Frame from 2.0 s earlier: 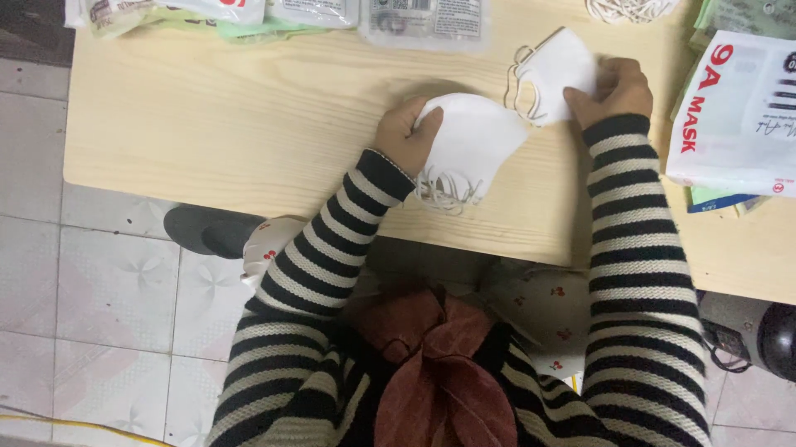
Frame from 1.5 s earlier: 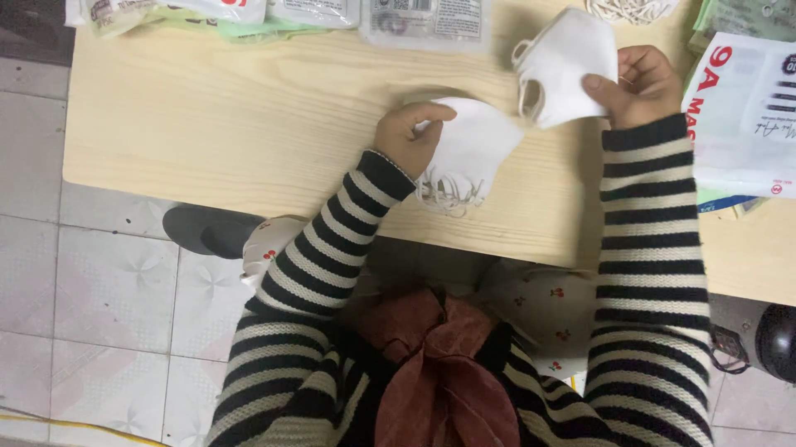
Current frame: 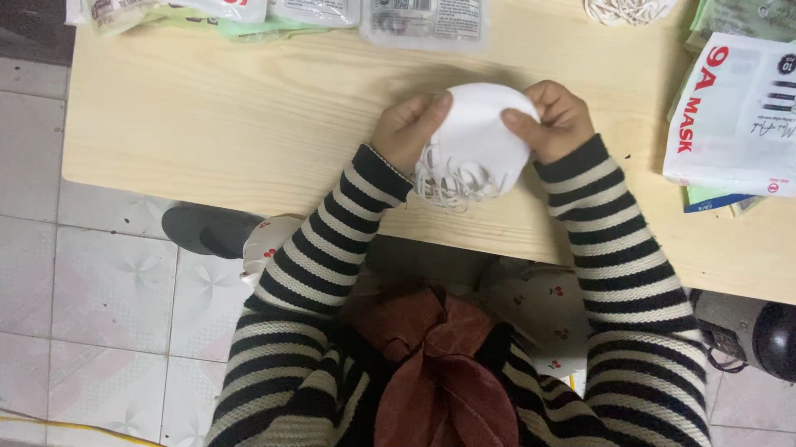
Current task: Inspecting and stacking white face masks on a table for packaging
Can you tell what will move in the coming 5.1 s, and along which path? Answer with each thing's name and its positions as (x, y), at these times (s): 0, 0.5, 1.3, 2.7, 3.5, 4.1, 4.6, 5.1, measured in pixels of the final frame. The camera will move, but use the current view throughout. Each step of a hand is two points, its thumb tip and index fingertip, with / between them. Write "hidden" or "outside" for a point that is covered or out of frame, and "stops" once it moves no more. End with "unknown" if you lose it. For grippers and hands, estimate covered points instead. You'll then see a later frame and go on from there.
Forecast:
stack of white face masks: (475, 139) (437, 104) (462, 133) (475, 140) (474, 141) (453, 145) (471, 139) (471, 142)
pile of white face masks: hidden hidden (583, 79) (618, 76) stops
left hand: (446, 98)/(460, 113) (390, 71)/(395, 59) (431, 108)/(446, 94) (449, 112)/(461, 102) (449, 114)/(460, 111) (434, 100)/(451, 103) (447, 109)/(457, 99) (445, 112)/(455, 106)
right hand: (505, 113)/(516, 111) (476, 126)/(490, 102) (592, 89)/(633, 51) (600, 59)/(618, 57) (579, 89)/(601, 76) (506, 128)/(513, 96) (494, 116)/(501, 85) (581, 90)/(634, 46)

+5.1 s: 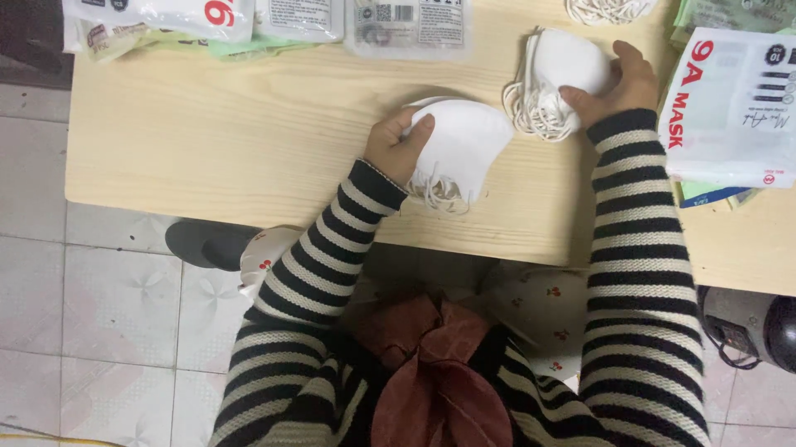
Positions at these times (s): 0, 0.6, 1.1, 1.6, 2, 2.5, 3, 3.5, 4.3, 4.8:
stack of white face masks: (458, 147) (453, 143) (438, 151) (461, 149) (439, 150) (463, 149) stops
left hand: (430, 118)/(441, 112) (427, 115)/(436, 108) (423, 109)/(435, 127) (424, 105)/(444, 120) (410, 98)/(434, 105) (439, 127)/(444, 105) (429, 133)/(453, 120) (426, 129)/(446, 107) (438, 123)/(447, 120) (429, 121)/(439, 110)
right hand: (567, 90)/(616, 45) (611, 50)/(616, 49) (532, 103)/(541, 99) (501, 118)/(506, 114) (551, 83)/(564, 81) (507, 103)/(515, 97) (572, 85)/(627, 45) (621, 45)/(633, 52) (569, 74)/(610, 45) (565, 91)/(606, 61)

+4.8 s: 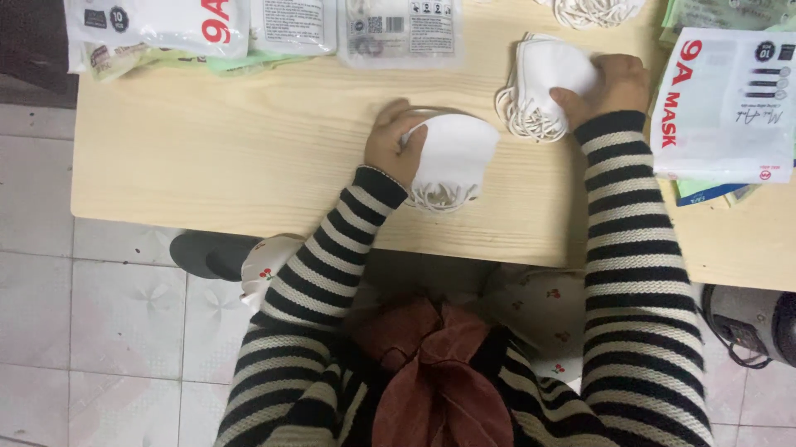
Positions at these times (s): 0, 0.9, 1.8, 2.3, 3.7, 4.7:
left hand: (421, 127)/(430, 116) (422, 119)/(439, 109) (428, 128)/(443, 119) (424, 129)/(440, 121) (424, 132)/(437, 120) (415, 126)/(408, 96)
right hand: (555, 94)/(594, 64) (487, 137)/(498, 123) (557, 92)/(604, 48) (600, 52)/(603, 57) (552, 93)/(607, 43) (470, 128)/(483, 127)

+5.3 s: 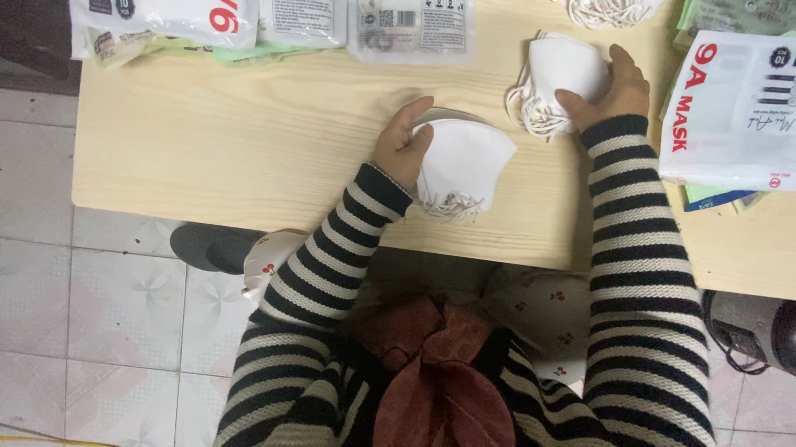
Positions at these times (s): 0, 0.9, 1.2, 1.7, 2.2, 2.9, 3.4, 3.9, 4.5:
left hand: (428, 127)/(429, 101) (407, 118)/(400, 93) (404, 114)/(391, 90) (434, 132)/(430, 96) (431, 133)/(431, 101) (417, 117)/(418, 95) (426, 132)/(428, 95) (430, 146)/(453, 146) (446, 121)/(455, 135)
right hand: (562, 95)/(615, 48) (476, 134)/(479, 112) (464, 145)/(467, 124) (569, 92)/(621, 55) (577, 84)/(615, 55) (477, 145)/(489, 139) (567, 82)/(612, 54) (590, 81)/(605, 62) (495, 127)/(507, 122)

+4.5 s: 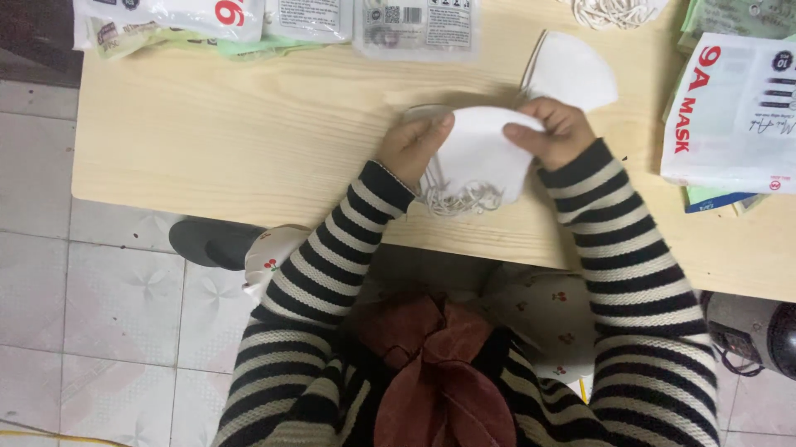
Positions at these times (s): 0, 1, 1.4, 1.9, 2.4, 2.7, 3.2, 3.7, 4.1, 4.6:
stack of white face masks: (470, 156) (470, 160) (465, 149) (451, 134) (473, 142) (471, 143) (448, 145) (477, 150) (469, 160) (476, 158)
pile of white face masks: (570, 72) (570, 72) (570, 72) (570, 72) (570, 72) (570, 72) (570, 72) (570, 72) (552, 79) hidden
left hand: (450, 119)/(458, 134) (447, 126)/(452, 121) (430, 120)/(442, 108) (415, 106)/(427, 93) (422, 102)/(443, 105) (426, 109)/(444, 107) (419, 106)/(437, 98) (439, 126)/(458, 114) (440, 141)/(442, 98) (453, 111)/(466, 129)
right hand: (498, 125)/(510, 121) (583, 90)/(614, 62) (617, 63)/(623, 62) (576, 84)/(570, 92) (513, 100)/(513, 95) (502, 106)/(501, 102) (566, 81)/(552, 82) (585, 72)/(591, 69) (574, 93)/(584, 96) (518, 115)/(529, 104)

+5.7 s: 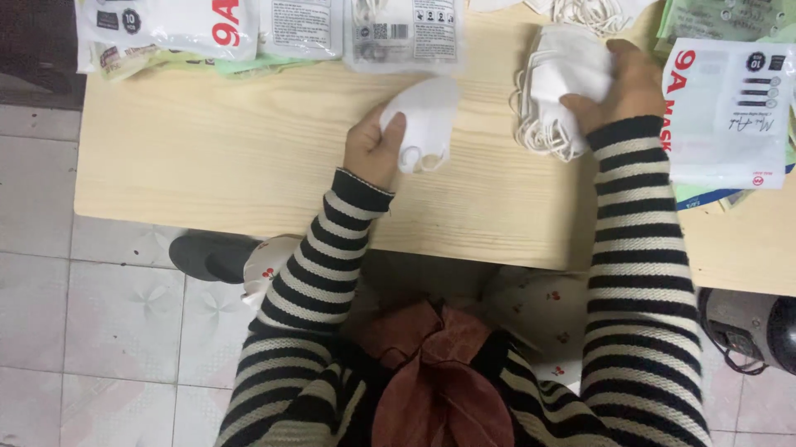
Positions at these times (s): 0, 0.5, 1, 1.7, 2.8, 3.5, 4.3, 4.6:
stack of white face masks: (423, 122) (436, 138) (436, 140) (431, 138) (454, 152) (452, 153) (458, 157) (459, 162)
left hand: (400, 115)/(410, 99) (410, 123)/(425, 122) (416, 124)/(427, 133) (408, 124)/(420, 138) (424, 131)/(436, 149) (423, 130)/(441, 130) (422, 119)/(436, 139) (434, 128)/(448, 144)
right hand: (567, 98)/(612, 46) (577, 93)/(609, 45) (578, 90)/(612, 46) (588, 75)/(597, 76) (489, 111)/(491, 111) (569, 95)/(615, 51) (481, 130)/(489, 114) (474, 135)/(483, 120)

